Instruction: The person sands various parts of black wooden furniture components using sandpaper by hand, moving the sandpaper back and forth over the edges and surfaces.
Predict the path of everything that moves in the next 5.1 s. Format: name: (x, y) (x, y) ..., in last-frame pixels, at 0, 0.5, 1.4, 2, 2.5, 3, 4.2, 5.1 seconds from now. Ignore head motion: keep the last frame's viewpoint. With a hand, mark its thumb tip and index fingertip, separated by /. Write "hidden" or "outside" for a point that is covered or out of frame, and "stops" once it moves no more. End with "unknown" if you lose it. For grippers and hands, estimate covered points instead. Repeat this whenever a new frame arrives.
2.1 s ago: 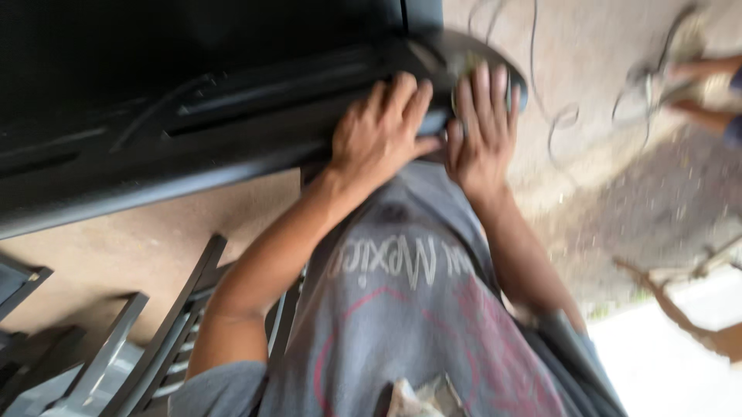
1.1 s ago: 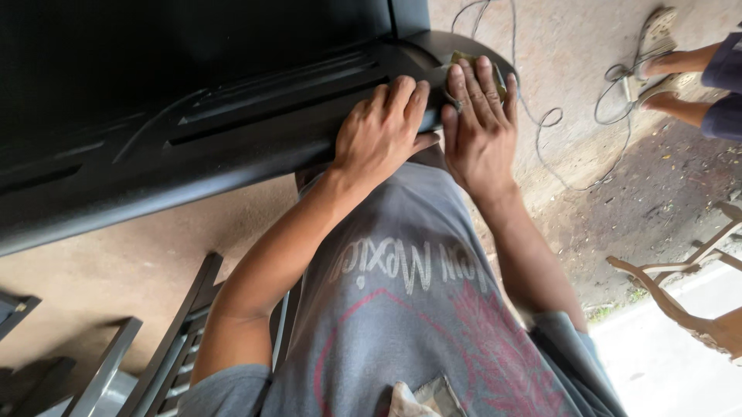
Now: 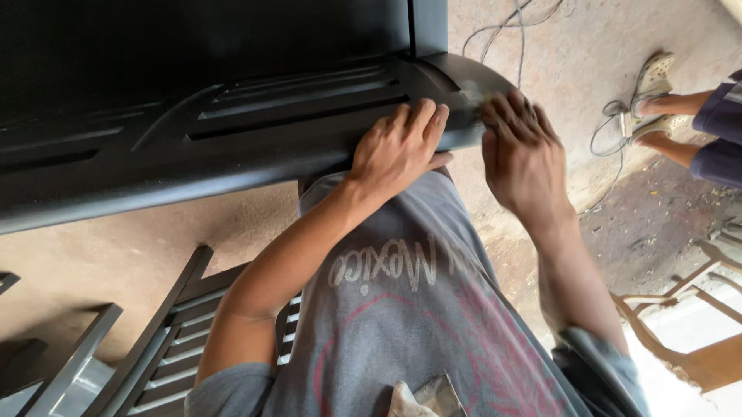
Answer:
yellow-backed sandpaper piece: (487, 107) (482, 109) (168, 174) outside outside outside outside outside
left hand: (449, 158)/(436, 104) (446, 161)/(432, 108) (100, 252)/(30, 247) outside outside outside outside outside
right hand: (494, 125)/(486, 106) (486, 141)/(478, 116) (208, 204)/(178, 187) outside outside outside outside outside

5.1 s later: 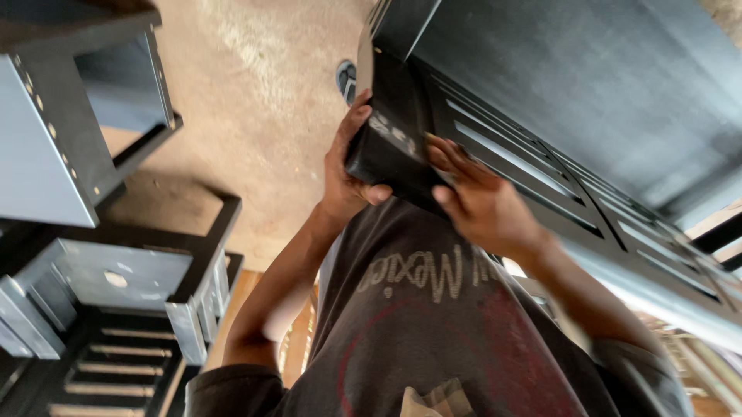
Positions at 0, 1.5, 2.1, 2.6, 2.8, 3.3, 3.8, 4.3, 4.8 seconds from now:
yellow-backed sandpaper piece: (438, 151) (634, 288) (712, 348) (722, 352) (735, 365) outside outside outside outside
left hand: (385, 202)/(365, 107) (467, 233)/(485, 201) (578, 302)/(612, 273) (640, 326)/(678, 304) (683, 346)/(719, 335) outside outside stops
right hand: (431, 187)/(425, 154) (611, 288)/(638, 277) (672, 333)/(710, 340) (701, 344)/(729, 354) (726, 358)/(738, 365) outside outside outside outside

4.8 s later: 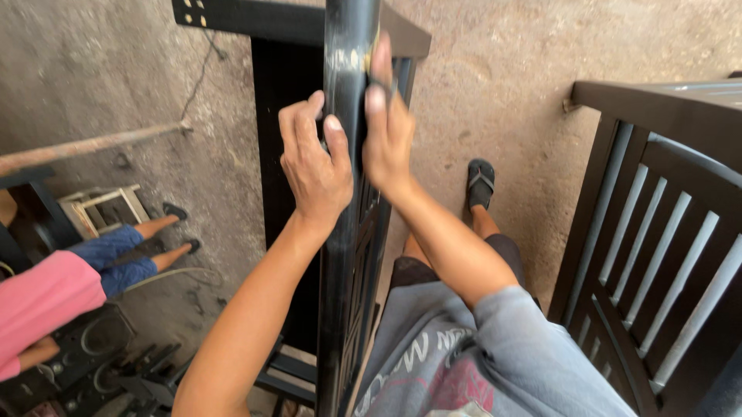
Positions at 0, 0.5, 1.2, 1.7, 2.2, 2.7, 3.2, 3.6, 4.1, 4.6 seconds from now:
yellow-backed sandpaper piece: (380, 76) (376, 121) (360, 138) (336, 43) (349, 49) (353, 36) (360, 30) (375, 17) (354, 148) (537, 353)
left hand: (336, 122)/(321, 98) (335, 118)/(320, 94) (325, 120)/(316, 97) (329, 126)/(320, 103) (326, 120)/(316, 97) (328, 119)/(318, 96) (327, 123)/(317, 101) (329, 119)/(320, 94) (320, 129)/(314, 105) (310, 220)/(303, 204)
right hand: (376, 100)/(378, 53) (373, 127)/(376, 80) (358, 168)/(356, 129) (363, 105)/(352, 72) (375, 108)/(360, 66) (369, 93)/(354, 51) (374, 87)/(365, 42) (371, 65)/(385, 17) (357, 190)/(350, 151) (538, 376)/(531, 355)

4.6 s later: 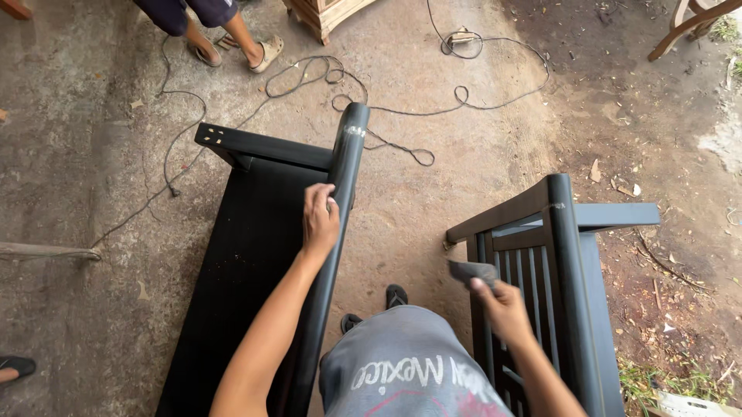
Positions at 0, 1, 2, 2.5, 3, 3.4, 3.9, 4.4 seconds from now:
yellow-backed sandpaper piece: (471, 273) (355, 95) (345, 92) (342, 120) (304, 305) (308, 294) (311, 279) (316, 264)
folded dark sandpaper piece: hidden (320, 212) (360, 151) (329, 294) (277, 345) (270, 355) (280, 356) (300, 385)
left hand: (330, 195)/(329, 183) (322, 199)/(307, 190) (351, 144)/(328, 136) (328, 288)/(309, 301) (263, 337)/(256, 350) (254, 350)/(249, 356) (278, 357)/(254, 367) (284, 371)/(288, 385)
right hand: (475, 282)/(468, 286) (371, 120)/(352, 108) (361, 90)/(348, 91) (354, 118)/(340, 124) (315, 299)/(301, 296) (321, 266)/(321, 275) (310, 200)/(305, 217) (349, 270)/(310, 275)

